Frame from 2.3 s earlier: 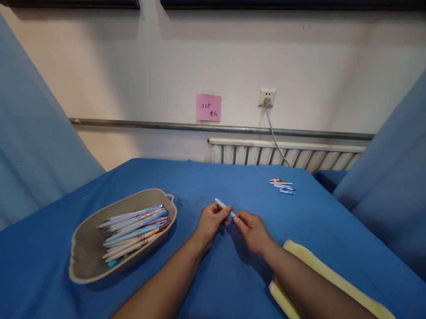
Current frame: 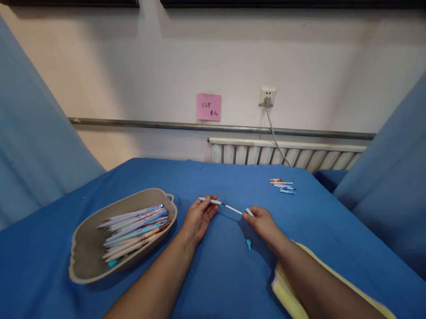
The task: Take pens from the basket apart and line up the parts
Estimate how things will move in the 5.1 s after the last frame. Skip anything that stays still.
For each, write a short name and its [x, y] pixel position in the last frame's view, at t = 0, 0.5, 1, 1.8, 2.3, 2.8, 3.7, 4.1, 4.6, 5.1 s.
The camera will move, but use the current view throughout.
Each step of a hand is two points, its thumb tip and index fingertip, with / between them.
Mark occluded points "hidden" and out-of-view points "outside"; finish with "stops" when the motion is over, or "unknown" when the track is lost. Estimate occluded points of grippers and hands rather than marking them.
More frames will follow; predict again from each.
light blue pen barrel: [210, 201] [216, 214] [212, 210] [213, 209] [213, 209] [212, 206] [210, 203] [211, 202] stops
light blue pen top section: [250, 213] [249, 210] [251, 215] [253, 221] [243, 227] [251, 211] [251, 209] [285, 194] [286, 189] hidden
white pen refill: [232, 208] [233, 206] [224, 210] [224, 209] [223, 208] [222, 209] [221, 205] [221, 203] stops
left hand: [211, 198]/[211, 197] [224, 206]/[225, 203] [223, 202]/[220, 208] [223, 202]/[220, 208] [223, 202]/[220, 208] [222, 202]/[219, 208] [221, 199]/[218, 205] [222, 198]/[219, 205] stops
right hand: [242, 214]/[248, 219] [241, 212]/[246, 218] [258, 225]/[252, 223] [254, 224]/[251, 223] [242, 231]/[241, 229] [248, 213]/[249, 214] [252, 211]/[252, 210] [286, 196]/[285, 195] [286, 192]/[286, 191] [296, 193]/[295, 194]

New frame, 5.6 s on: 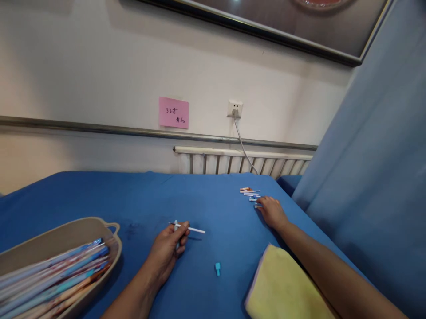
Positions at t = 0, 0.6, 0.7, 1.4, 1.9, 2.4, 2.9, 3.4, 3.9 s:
light blue pen barrel: [176, 227] [183, 231] [186, 233] [191, 235] [192, 235] [197, 247] [226, 233] [261, 212] [260, 211]
white pen refill: [190, 229] [198, 234] [201, 237] [259, 212] [259, 210] [262, 211] [265, 212] hidden hidden
teal plastic cap: [218, 269] [216, 252] [218, 239] hidden hidden hidden [262, 209] stops
left hand: [191, 223]/[187, 231] [199, 230]/[195, 236] [202, 233]/[199, 238] [208, 235]/[204, 237] [209, 235]/[205, 236] [196, 222]/[212, 227] [209, 233]/[219, 235] [217, 242]/[219, 238] [218, 244]/[220, 239]
right hand: [258, 206]/[255, 203] [219, 257]/[216, 253] [217, 247]/[216, 239] [267, 212]/[265, 208] [266, 211]/[263, 206] [249, 213]/[244, 206] [239, 225]/[238, 226] [269, 210]/[270, 212] [264, 212]/[265, 211]

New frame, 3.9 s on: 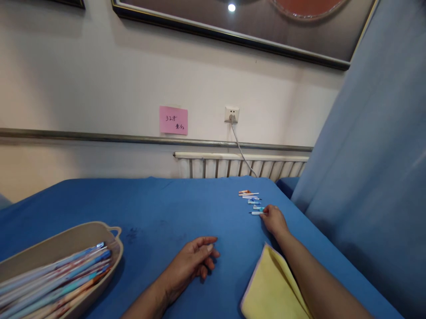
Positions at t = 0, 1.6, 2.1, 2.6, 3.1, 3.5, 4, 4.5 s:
peach pen barrel: hidden hidden hidden hidden hidden [130, 257] [198, 254] [206, 244]
peach and orange pen top section: hidden hidden hidden hidden hidden [151, 234] [217, 240] [231, 234]
left hand: [215, 245]/[217, 241] [215, 247]/[217, 242] [214, 251]/[216, 246] [184, 269]/[185, 269] outside [134, 258]/[139, 262] [206, 254]/[209, 248] [202, 251]/[205, 245]
right hand: [262, 214]/[264, 213] [264, 210]/[263, 212] [263, 207]/[260, 204] [216, 259]/[216, 256] [211, 267]/[210, 264] [208, 264]/[207, 261] [221, 236]/[220, 236] [225, 234]/[222, 237]

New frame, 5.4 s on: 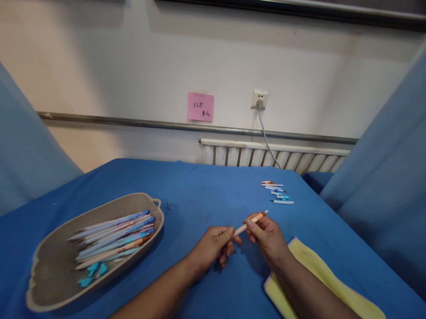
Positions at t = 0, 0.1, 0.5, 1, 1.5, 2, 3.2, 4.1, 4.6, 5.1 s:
peach pen barrel: [238, 232] [235, 234] [234, 234] [239, 238] [236, 243] [236, 235] [228, 232] [231, 234] [229, 229] [227, 232]
peach and orange pen top section: [257, 218] [256, 219] [255, 218] [255, 226] [256, 229] [257, 223] [267, 215] [251, 224] [278, 213] [260, 218]
white pen refill: hidden hidden hidden hidden hidden hidden [235, 226] [238, 229] [255, 215] [243, 230]
left hand: [236, 226]/[241, 243] [236, 226]/[240, 239] [235, 224]/[236, 241] [239, 238]/[237, 241] [242, 245]/[237, 247] [232, 225]/[238, 246] [238, 231]/[234, 236] [240, 235]/[237, 238] [237, 230]/[232, 234] [240, 236]/[237, 242]
right hand: [248, 221]/[247, 225] [248, 221]/[246, 225] [245, 221]/[245, 227] [245, 229]/[245, 237] [246, 233]/[249, 244] [246, 225]/[244, 231] [256, 214]/[256, 220] [241, 228]/[241, 231] [268, 209]/[272, 217] [249, 217]/[253, 228]

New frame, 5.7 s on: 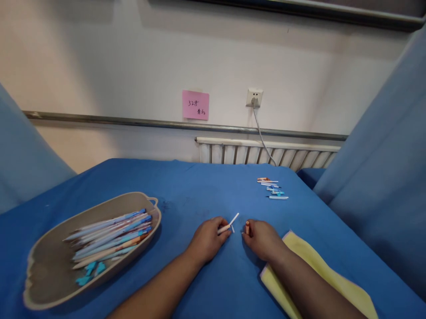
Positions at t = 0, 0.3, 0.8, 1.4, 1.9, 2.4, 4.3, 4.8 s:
peach pen barrel: [224, 229] [225, 229] [222, 225] [225, 224] [247, 207] [267, 192] [268, 209] [268, 209]
peach and orange pen top section: [248, 228] [246, 226] [242, 218] [263, 207] [282, 198] [290, 192] [287, 216] [287, 216]
white pen refill: [233, 220] [235, 222] [230, 216] [234, 216] [254, 203] [273, 188] [273, 212] [273, 212]
left hand: [230, 234]/[230, 232] [230, 235]/[234, 228] [228, 228]/[230, 227] [233, 229]/[235, 226] [253, 212]/[249, 213] [274, 196]/[270, 197] [100, 265]/[112, 260] [81, 302]/[79, 305]
right hand: [246, 232]/[247, 236] [244, 230]/[244, 233] [242, 220]/[241, 222] [261, 210]/[260, 210] [277, 200]/[276, 200] [282, 194]/[278, 198] unknown

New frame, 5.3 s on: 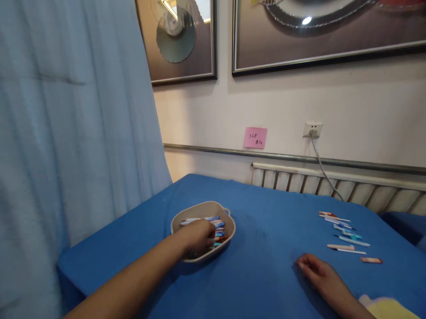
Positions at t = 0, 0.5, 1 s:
left hand: [215, 245]/[213, 245] [297, 253]/[297, 256] [296, 254]/[298, 253]
right hand: [297, 263]/[298, 271] [300, 253]/[291, 247] [354, 234]/[357, 239]

